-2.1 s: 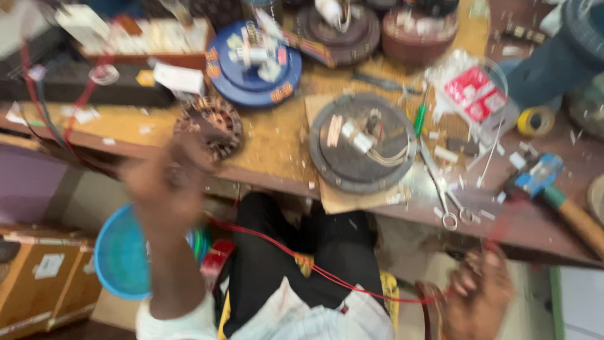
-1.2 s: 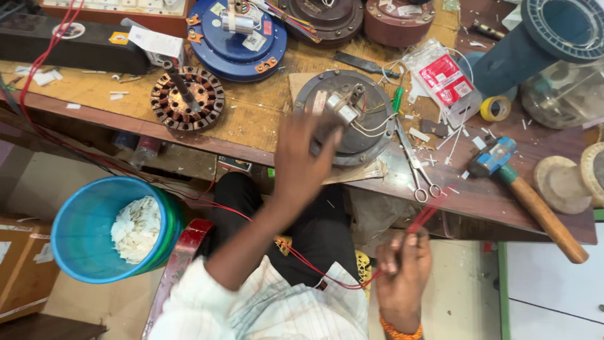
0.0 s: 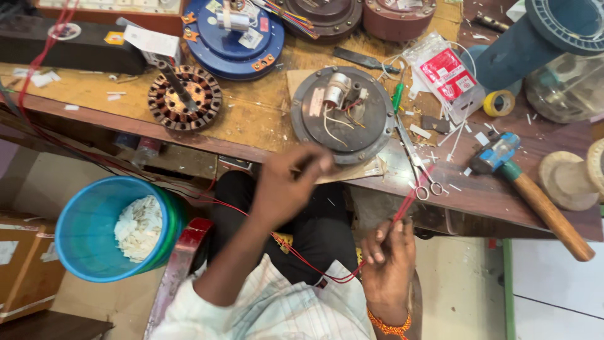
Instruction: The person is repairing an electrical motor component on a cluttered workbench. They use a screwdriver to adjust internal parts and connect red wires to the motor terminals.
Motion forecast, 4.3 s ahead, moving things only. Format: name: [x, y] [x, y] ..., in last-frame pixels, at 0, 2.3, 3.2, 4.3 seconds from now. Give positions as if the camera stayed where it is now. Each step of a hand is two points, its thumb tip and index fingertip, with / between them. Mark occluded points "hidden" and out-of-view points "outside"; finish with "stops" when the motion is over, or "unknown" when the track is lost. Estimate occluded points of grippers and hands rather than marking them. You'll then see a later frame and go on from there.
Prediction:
green-handled screwdriver: [399, 90] [399, 90] [394, 133] [395, 118]
red test wire: [340, 280] [345, 209] stops
red test wire: [398, 217] [364, 223] stops

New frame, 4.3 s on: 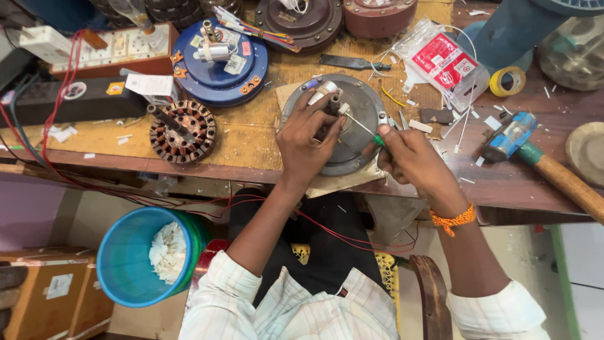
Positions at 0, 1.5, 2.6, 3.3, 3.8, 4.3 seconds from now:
grey fan motor with silver capacitor: [335, 123] [342, 111] [334, 105] stops
green-handled screwdriver: [377, 140] [379, 94] stops
red test wire: [340, 236] [340, 236] [443, 261] [378, 229] [323, 239] [335, 229]
red test wire: [373, 246] [373, 246] [445, 252] [375, 216] [341, 263] [353, 243]
left hand: [342, 119]/[333, 121] [322, 93]/[318, 91] [399, 269]/[409, 258] [383, 224]/[396, 221] [357, 190]/[358, 188] [121, 24]/outside
right hand: [382, 127]/[370, 149] [454, 97]/[473, 77] [435, 279]/[422, 264] [404, 265]/[393, 255] [422, 206]/[421, 205] [467, 198]/[465, 199]

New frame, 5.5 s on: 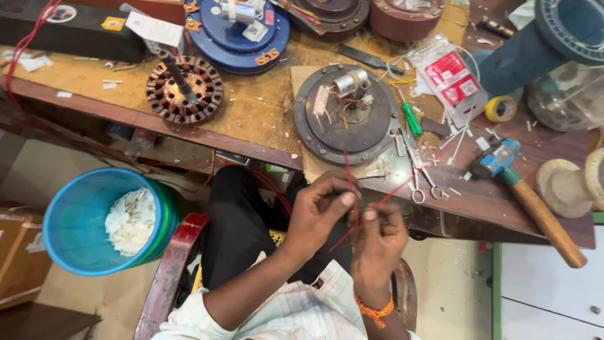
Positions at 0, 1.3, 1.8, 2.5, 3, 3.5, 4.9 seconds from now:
red test wire: [351, 184] [324, 164] [317, 170] [330, 191] [324, 185] [324, 183] [328, 71]
red test wire: [376, 205] [377, 172] [406, 183] [431, 196] [430, 196] [433, 196] [448, 197]
left hand: [348, 195]/[353, 195] [320, 170]/[323, 170] [311, 178]/[317, 177] [321, 203]/[328, 203] [317, 197]/[323, 197] [318, 194]/[323, 194] [321, 64]/[326, 79]
right hand: [373, 208]/[375, 207] [376, 179]/[379, 175] [404, 192]/[406, 188] [430, 208]/[430, 200] [429, 207]/[428, 199] [431, 208]/[430, 201] [445, 209]/[443, 202]

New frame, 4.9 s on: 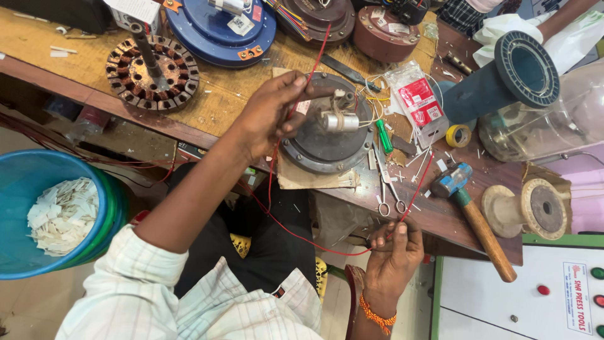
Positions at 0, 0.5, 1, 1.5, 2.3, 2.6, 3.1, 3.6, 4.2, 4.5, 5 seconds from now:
red test wire: [307, 83] [306, 85] [323, 77] [322, 137] [334, 151] [336, 150] [335, 153] stops
red test wire: [406, 215] [405, 218] [407, 224] [405, 227] [394, 224] [363, 209] [353, 201] [350, 201] [354, 190] stops
left hand: [301, 75]/[305, 91] [300, 85]/[301, 103] [318, 73]/[314, 94] [315, 146]/[312, 129] [323, 153]/[315, 153] [325, 155]/[315, 156] [322, 154]/[315, 157] [322, 157]/[311, 158] [321, 154]/[316, 153] [319, 155]/[313, 154] [316, 156]/[310, 155]
right hand: [403, 227]/[401, 220] [402, 228]/[401, 221] [406, 233]/[404, 227] [403, 236]/[402, 231] [390, 233]/[390, 229] [363, 214]/[363, 210] [352, 208]/[353, 203] [349, 207]/[350, 202] [352, 198]/[353, 193] stops

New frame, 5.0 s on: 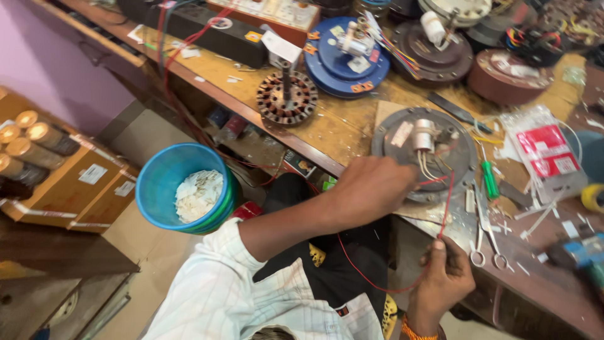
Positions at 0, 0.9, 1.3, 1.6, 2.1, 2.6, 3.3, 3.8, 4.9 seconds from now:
red test wire: [422, 183] [410, 187] [419, 153] [418, 140] [425, 142] [437, 137] [437, 143] [436, 143] [431, 142]
red test wire: [441, 235] [459, 236] [443, 241] [446, 244] [452, 244] [451, 246] [437, 239] stops
left hand: [405, 186]/[399, 184] [400, 189]/[391, 185] [405, 161]/[396, 155] [409, 141]/[396, 138] [416, 144]/[404, 139] [433, 132]/[426, 125] [432, 139]/[428, 131] [430, 139]/[424, 132] [424, 138]/[421, 131]
right hand: [437, 241]/[440, 237] [457, 244]/[460, 240] [442, 248]/[445, 242] [445, 250]/[448, 245] [450, 252]/[452, 247] [449, 252]/[452, 246] [436, 245]/[439, 237] stops

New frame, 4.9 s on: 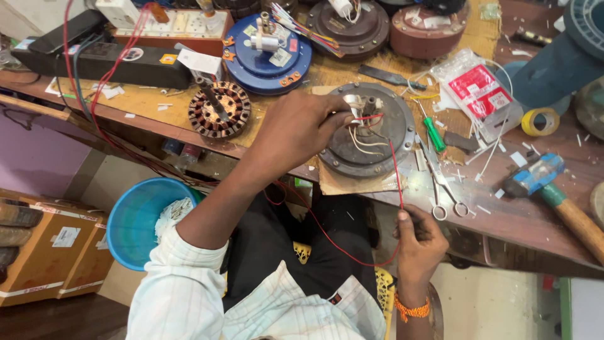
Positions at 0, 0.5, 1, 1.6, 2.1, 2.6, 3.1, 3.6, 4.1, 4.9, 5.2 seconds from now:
red test wire: [359, 119] [353, 122] [363, 121] [364, 121] [365, 121] [364, 121] [355, 125] [353, 131] stops
red test wire: [402, 206] [403, 211] [404, 201] [404, 201] [403, 201] [404, 202] [415, 206] [414, 210] [404, 207] [404, 203] [406, 200]
left hand: [351, 117]/[348, 110] [346, 120]/[344, 112] [355, 118]/[353, 110] [358, 119]/[356, 111] [359, 119]/[355, 112] [356, 120]/[354, 113] [350, 127]/[350, 116] [346, 131]/[343, 122] [343, 130]/[340, 123] [345, 131]/[343, 122] [344, 133]/[346, 121]
right hand: [403, 213]/[404, 207] [404, 217]/[406, 210] [404, 210]/[406, 202] [403, 209]/[407, 201] [402, 208]/[406, 202] [403, 209]/[405, 202] [415, 212]/[418, 206] [412, 217]/[415, 209] [404, 214]/[406, 207] [405, 211]/[407, 204] [406, 209]/[408, 202]

